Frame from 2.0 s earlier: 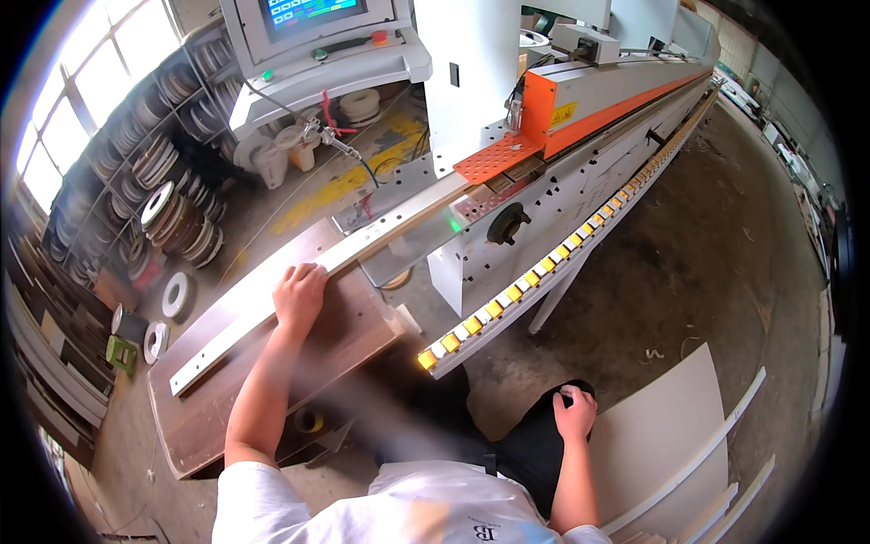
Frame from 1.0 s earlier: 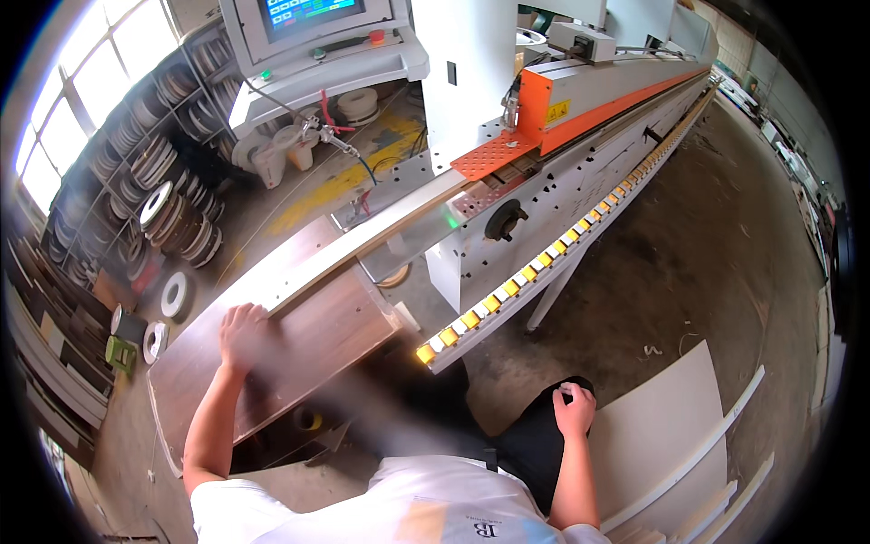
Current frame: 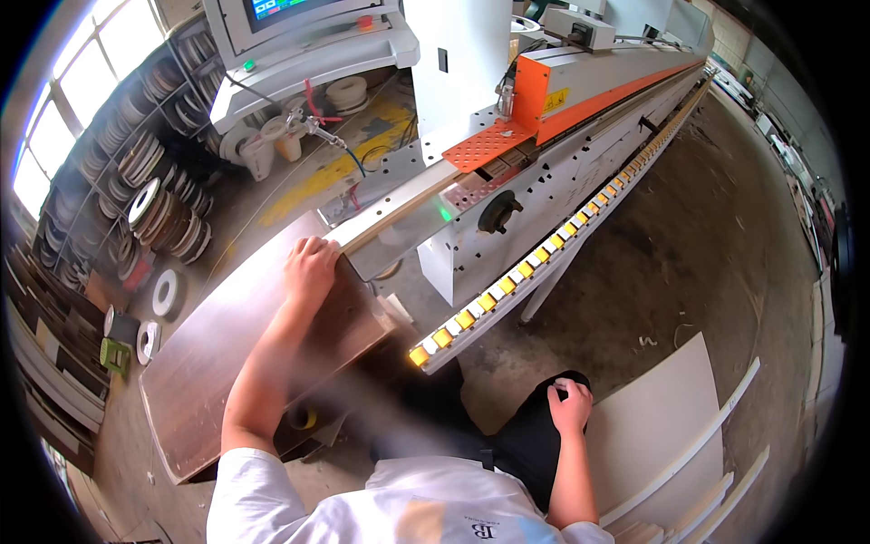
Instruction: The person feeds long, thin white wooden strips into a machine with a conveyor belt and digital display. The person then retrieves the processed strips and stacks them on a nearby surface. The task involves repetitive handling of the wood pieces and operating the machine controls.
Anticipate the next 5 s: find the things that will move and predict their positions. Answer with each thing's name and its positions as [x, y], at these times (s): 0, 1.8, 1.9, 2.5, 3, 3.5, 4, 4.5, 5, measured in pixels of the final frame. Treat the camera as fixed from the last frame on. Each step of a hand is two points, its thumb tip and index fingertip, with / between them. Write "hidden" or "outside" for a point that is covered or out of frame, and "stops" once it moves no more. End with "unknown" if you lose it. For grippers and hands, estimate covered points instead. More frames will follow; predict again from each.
long white wooden strip: [693, 449] [664, 529] [660, 537] [769, 497] hidden [696, 353] [629, 445] [541, 428] [449, 452]
left hand: [334, 254]/[334, 249] [400, 208]/[403, 201] [399, 208]/[401, 202] [404, 215]/[403, 212] [412, 220]/[412, 218] [503, 271]/[514, 232] [576, 397]/[608, 391] [434, 390]/[467, 357] [374, 444]/[392, 399]
right hand: [553, 388]/[558, 384] outside outside unknown

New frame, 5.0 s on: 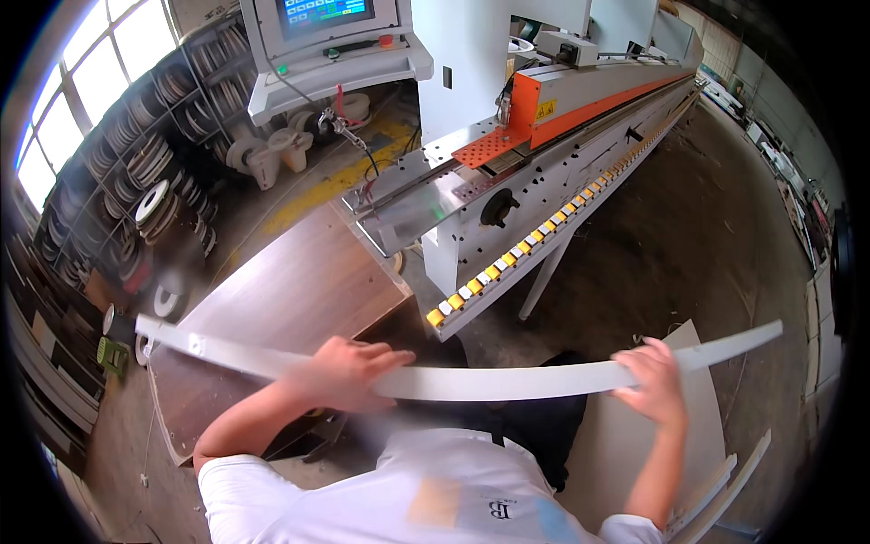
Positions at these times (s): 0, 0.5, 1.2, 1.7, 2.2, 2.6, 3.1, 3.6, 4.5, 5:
long white wooden strip: [469, 384] [442, 354] [396, 284] [305, 261] [314, 251] [332, 242] [333, 237] [329, 245] [338, 232] [371, 215]
left hand: [393, 400]/[411, 354] [373, 398]/[371, 364] [361, 321]/[370, 295] [288, 285]/[291, 268] [397, 210]/[396, 205] [418, 199]/[418, 195] [440, 189]/[440, 175] [311, 273]/[311, 260] [370, 227]/[369, 224] [372, 232]/[374, 218]
right hand: [610, 395]/[620, 362] [515, 339]/[508, 309] [470, 308]/[479, 271] [536, 365]/[547, 350] [544, 364]/[554, 354] [544, 360]/[552, 353] [545, 352]/[553, 346] [545, 358]/[551, 355] stops

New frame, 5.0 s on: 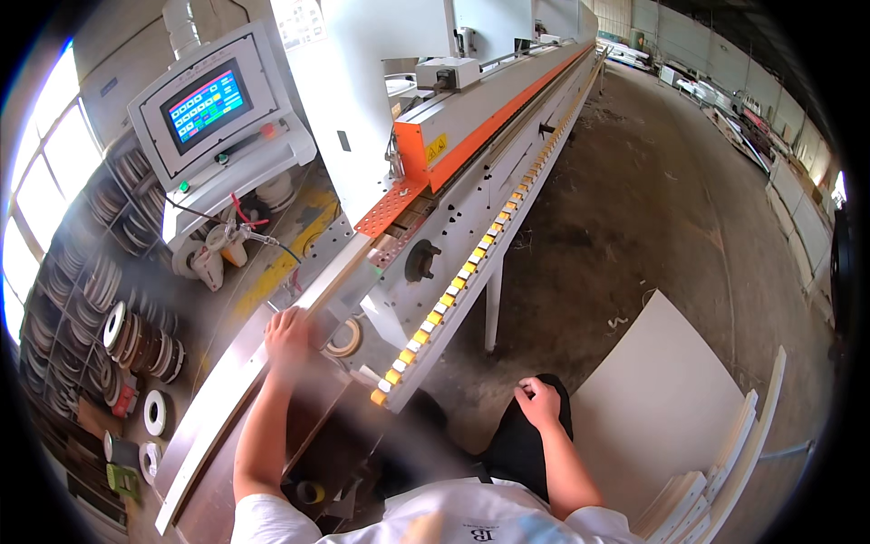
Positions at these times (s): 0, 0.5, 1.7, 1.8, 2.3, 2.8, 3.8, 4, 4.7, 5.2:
long white wooden strip: [299, 310] [279, 336] [283, 331] [286, 327] [293, 321] [314, 295] [354, 252] [359, 242] hidden hidden
left hand: [305, 326]/[302, 312] [236, 409]/[234, 400] [279, 361]/[275, 351] [262, 384]/[257, 374] [240, 404]/[238, 400] [274, 357]/[274, 354] [347, 280]/[344, 281] [352, 281]/[343, 289] [359, 289]/[348, 300] [358, 290]/[348, 301]

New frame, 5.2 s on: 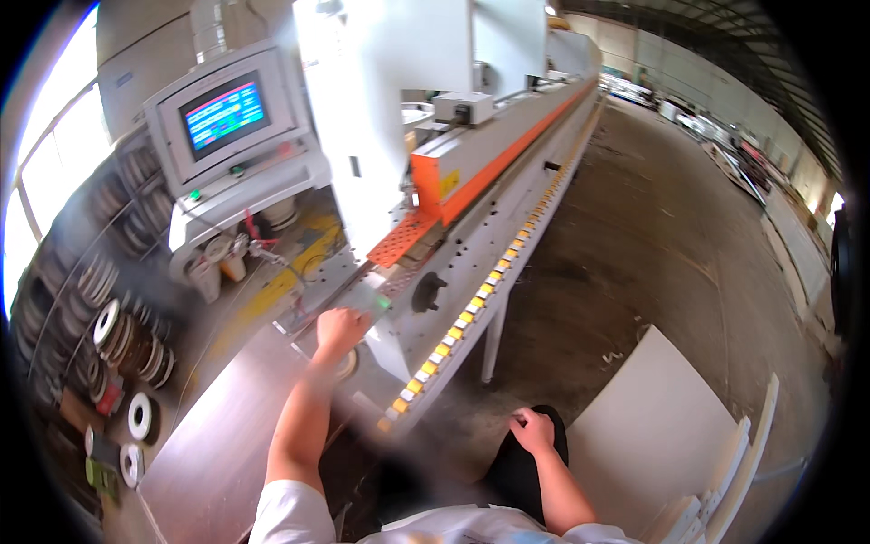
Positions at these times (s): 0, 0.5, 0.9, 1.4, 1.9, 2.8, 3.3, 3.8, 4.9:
small bunch of short white boards: hidden hidden hidden outside outside outside [628, 480] [605, 482] [605, 482]
left hand: [370, 315]/[359, 325] [374, 313]/[363, 324] [370, 313]/[358, 320] [355, 306]/[341, 311] [349, 299]/[335, 305] [348, 304]/[333, 310] [349, 304]/[334, 310] [350, 305]/[334, 310] [345, 300]/[328, 305]
right hand: [514, 420]/[518, 416] [516, 420]/[522, 417] [513, 423]/[517, 417] [535, 489]/[541, 479] outside outside [603, 501]/[628, 498] [603, 500]/[623, 499] outside

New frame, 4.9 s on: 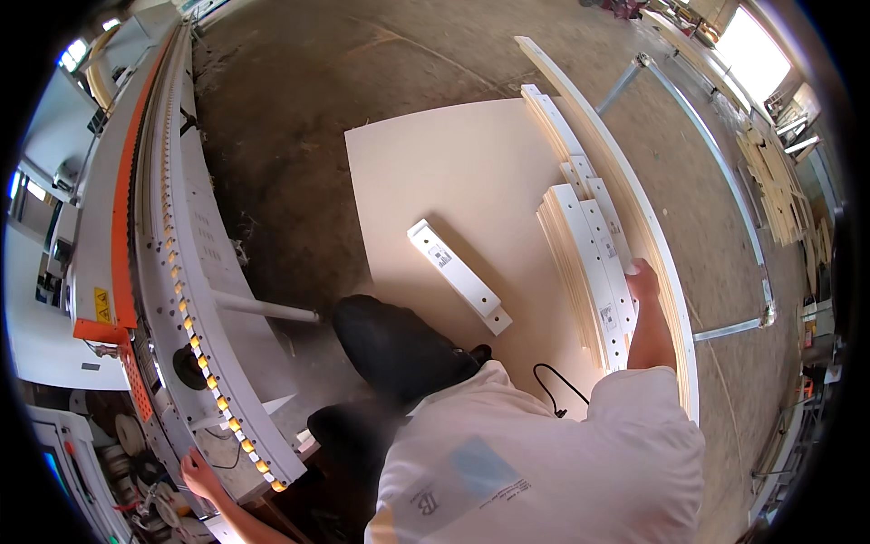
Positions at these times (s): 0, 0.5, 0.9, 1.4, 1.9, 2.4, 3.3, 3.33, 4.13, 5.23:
stack of white drilled boards: [589, 272] [589, 272] [589, 272] [589, 272] [595, 282] [592, 278] [581, 264] [582, 264] [580, 261] [579, 257]
right hand: [623, 275]/[637, 262] [631, 281]/[638, 270] [629, 286]/[633, 293] [628, 323]/[621, 341] [634, 324]/[615, 325] [639, 328]/[612, 325] [619, 326]/[590, 334] [620, 329]/[591, 338] [599, 335]/[609, 341] [607, 259]/[597, 270]

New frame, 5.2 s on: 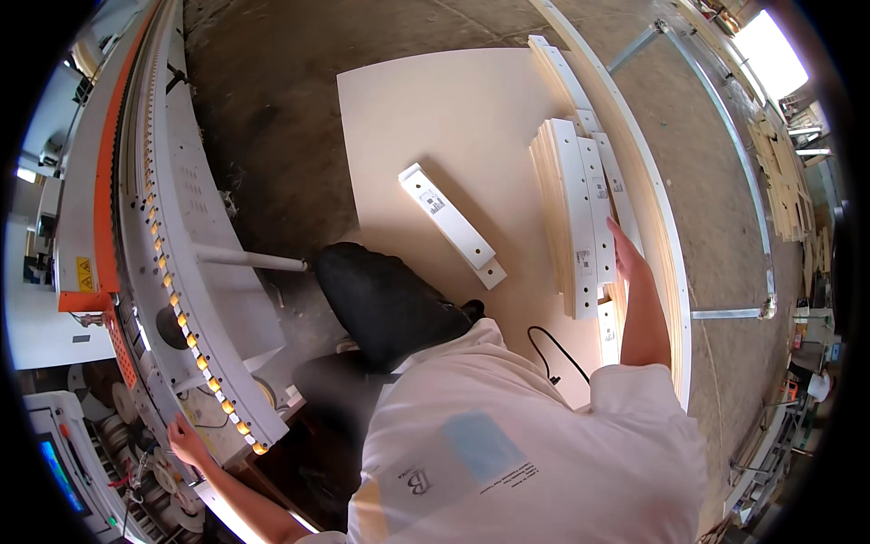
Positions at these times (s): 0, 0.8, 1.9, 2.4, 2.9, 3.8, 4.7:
stack of white drilled boards: [580, 214] [576, 212] [464, 173] stops
small white piece: hidden hidden hidden hidden [578, 282] [475, 147] hidden
right hand: [608, 220]/[596, 230] [592, 206]/[583, 215] [497, 150]/[489, 166] [589, 332]/[604, 313] [571, 294]/[583, 265] [458, 180]/[469, 144] [438, 215]/[459, 175]

